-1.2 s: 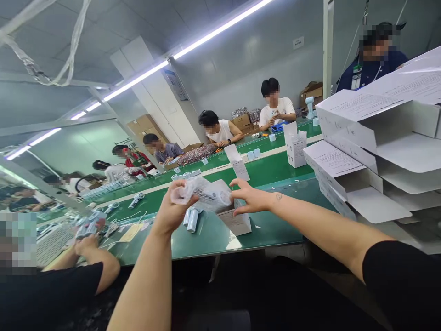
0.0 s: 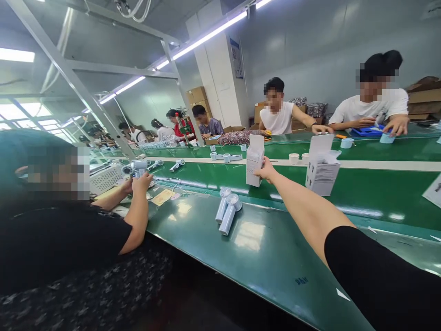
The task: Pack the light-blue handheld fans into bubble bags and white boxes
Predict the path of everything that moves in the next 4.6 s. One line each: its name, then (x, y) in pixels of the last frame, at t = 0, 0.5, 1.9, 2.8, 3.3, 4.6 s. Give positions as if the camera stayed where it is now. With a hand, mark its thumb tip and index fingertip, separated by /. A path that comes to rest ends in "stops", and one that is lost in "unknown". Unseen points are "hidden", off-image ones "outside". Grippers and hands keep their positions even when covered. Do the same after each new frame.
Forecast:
light-blue handheld fan: (229, 214) (229, 214) hidden outside outside outside

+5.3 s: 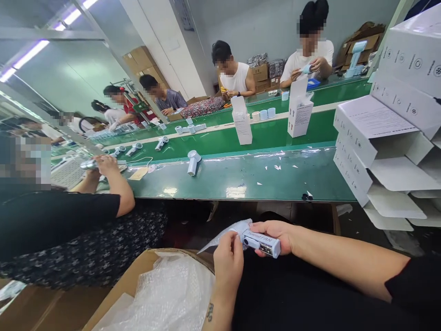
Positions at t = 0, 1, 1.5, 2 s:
light-blue handheld fan: (256, 240) (259, 239) (249, 194) (238, 152)
clear bubble bag: (226, 235) (257, 239) (244, 195) (232, 154)
white product box: (376, 129) (376, 129) (360, 133) (259, 170)
left hand: (239, 239)/(241, 236) (267, 246)/(250, 218) unknown
right hand: (250, 230)/(248, 229) (271, 225)/(267, 223) (349, 135)/(341, 138) (260, 152)/(257, 158)

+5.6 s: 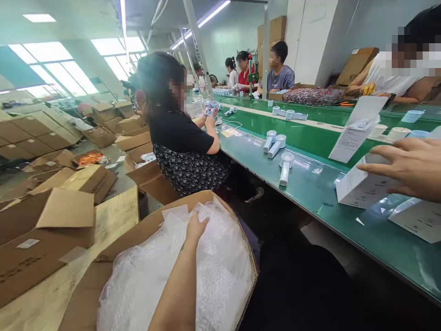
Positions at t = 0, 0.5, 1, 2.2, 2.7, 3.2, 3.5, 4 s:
light-blue handheld fan: (285, 168) (286, 169) hidden (255, 279) (260, 273) (262, 284) (262, 278) (264, 280)
clear bubble bag: hidden hidden (203, 239) (232, 245) (236, 234) (239, 257) (233, 252) (241, 251)
left hand: (209, 222)/(204, 216) (224, 249)/(224, 251) (210, 228)/(207, 236) (239, 240)/(235, 245) (223, 256)/(226, 251) (233, 268)/(238, 262) (235, 271)/(238, 266) (244, 260)/(242, 254)

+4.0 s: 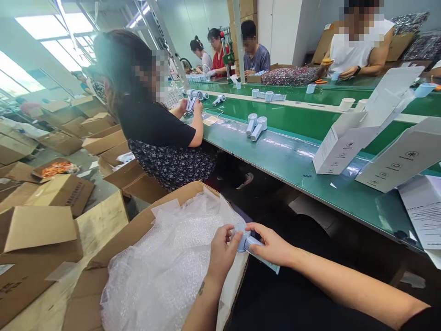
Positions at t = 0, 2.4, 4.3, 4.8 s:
light-blue handheld fan: (256, 248) (270, 241) hidden hidden
clear bubble bag: (233, 228) (282, 240) hidden hidden
white product box: (342, 146) (342, 146) (320, 99) (319, 102)
left hand: (236, 235)/(234, 231) (265, 239)/(265, 223) (226, 153)/(226, 156) (233, 100)/(241, 110)
right hand: (253, 248)/(246, 232) (292, 226)/(296, 227) (317, 102)/(338, 75) (303, 103)/(315, 87)

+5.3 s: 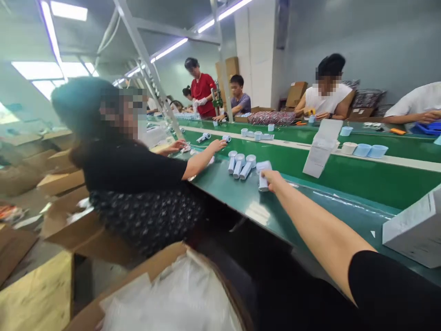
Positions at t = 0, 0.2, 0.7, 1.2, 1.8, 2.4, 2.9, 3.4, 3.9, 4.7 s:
light-blue handheld fan: (255, 194) (255, 209) outside outside outside outside outside outside outside outside
left hand: (217, 228)/(214, 222) (206, 318)/(206, 317) outside outside outside outside outside outside outside outside

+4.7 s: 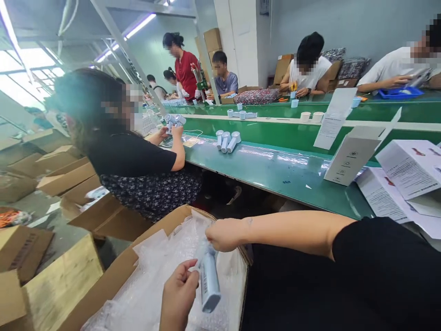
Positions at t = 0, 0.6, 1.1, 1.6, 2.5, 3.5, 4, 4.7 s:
light-blue handheld fan: (209, 276) (206, 274) (251, 166) (328, 120) (325, 145) hidden hidden hidden
clear bubble bag: (205, 262) (203, 275) (247, 163) (323, 117) (326, 142) hidden hidden hidden
white product box: (351, 158) (351, 158) (351, 158) (318, 163) (314, 163) (282, 119) (290, 126) (290, 126)
light-blue handheld fan: (233, 142) (233, 142) (233, 142) (233, 142) (233, 142) (233, 142) (233, 143) (236, 203)
left hand: (198, 269)/(198, 263) (192, 282)/(190, 263) (248, 161)/(237, 159) (313, 122)/(303, 115) (323, 142)/(326, 144) unknown
right hand: (216, 246)/(214, 246) (226, 258)/(220, 254) (337, 135)/(367, 119) (331, 160)/(336, 139) (315, 167)/(321, 144) (277, 120)/(288, 107) (227, 139)/(231, 138) (230, 197)/(226, 201)

